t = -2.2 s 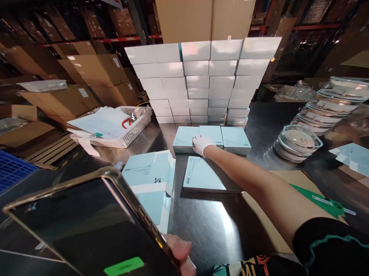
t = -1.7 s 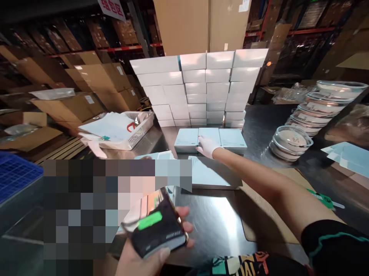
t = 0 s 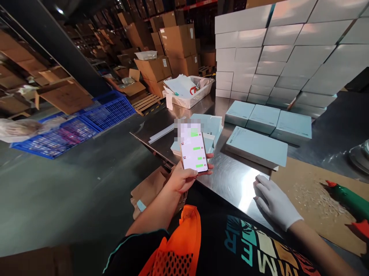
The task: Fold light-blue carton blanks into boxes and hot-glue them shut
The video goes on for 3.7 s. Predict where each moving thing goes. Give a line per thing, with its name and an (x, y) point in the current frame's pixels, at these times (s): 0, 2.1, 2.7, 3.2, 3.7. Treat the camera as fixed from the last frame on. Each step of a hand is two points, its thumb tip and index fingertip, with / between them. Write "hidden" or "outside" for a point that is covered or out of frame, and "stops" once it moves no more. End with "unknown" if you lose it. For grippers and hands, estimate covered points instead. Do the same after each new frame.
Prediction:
light-blue carton box: (257, 148) (266, 174) (345, 142) (349, 143) (327, 166)
left hand: (200, 173)/(203, 147) (249, 182)/(243, 158) (324, 139)/(336, 150) (330, 143)/(345, 152) (312, 175)/(302, 153)
right hand: (256, 195)/(252, 190) (324, 181)/(317, 179) outside outside outside

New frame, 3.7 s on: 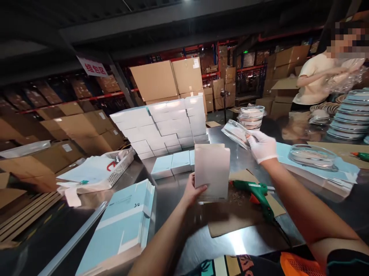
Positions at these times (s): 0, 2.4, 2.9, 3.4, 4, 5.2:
light-blue carton box: (212, 173) (205, 203) (201, 205) (199, 209) (198, 206) (202, 214)
green hot glue gun: (254, 192) (219, 202) (236, 194) (245, 193) stops
left hand: (205, 186)/(199, 173) (201, 210)/(193, 199) (196, 208)/(189, 199) (184, 207)/(180, 198) (188, 215)/(184, 202) (194, 230)/(191, 206)
right hand: (247, 136)/(244, 133) (220, 214)/(220, 214) (231, 204)/(233, 205) (251, 186)/(254, 197) (205, 191)/(203, 186) (213, 229)/(208, 190)

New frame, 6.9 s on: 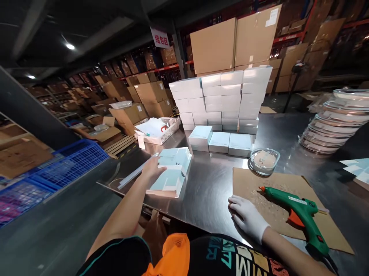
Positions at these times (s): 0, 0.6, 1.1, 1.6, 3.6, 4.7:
light-blue carton marked 1/2: (168, 169) (168, 169) (164, 158) (237, 182) (246, 203) (258, 207)
green hot glue gun: (297, 207) (297, 207) (297, 207) (297, 207) hidden (321, 216)
left hand: (167, 168)/(164, 164) (167, 168)/(161, 175) (159, 157)/(152, 155) (216, 187)/(223, 184) (225, 178)/(218, 167) (235, 179)/(231, 169)
right hand: (234, 212)/(230, 214) (234, 212)/(229, 214) (232, 211)/(229, 213) (270, 187)/(256, 159) unknown

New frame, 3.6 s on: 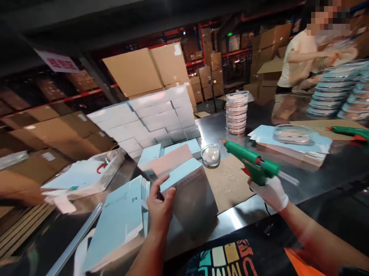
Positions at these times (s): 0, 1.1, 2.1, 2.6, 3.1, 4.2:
light-blue carton marked 1/2: (186, 195) (198, 193) (203, 191) (177, 179) (182, 173) (197, 189)
green hot glue gun: hidden (243, 172) (226, 168) stops
clear lidded oval container: (210, 156) (210, 156) (210, 156) (212, 145) (214, 136) hidden
left hand: (173, 185)/(168, 178) (181, 181)/(180, 174) (192, 192)/(194, 183) (162, 176)/(153, 164) (175, 195)/(161, 183) (196, 205)/(181, 186)

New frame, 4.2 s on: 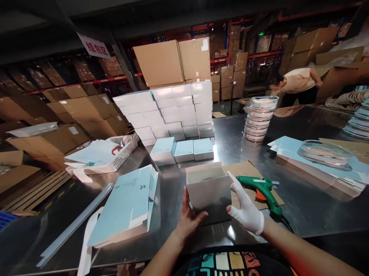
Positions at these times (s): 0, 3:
light-blue carton marked 1/2: (209, 193) (217, 193)
left hand: (205, 210)/(190, 185) (207, 192)/(203, 181)
right hand: (227, 207)/(226, 180) (229, 177)/(224, 169)

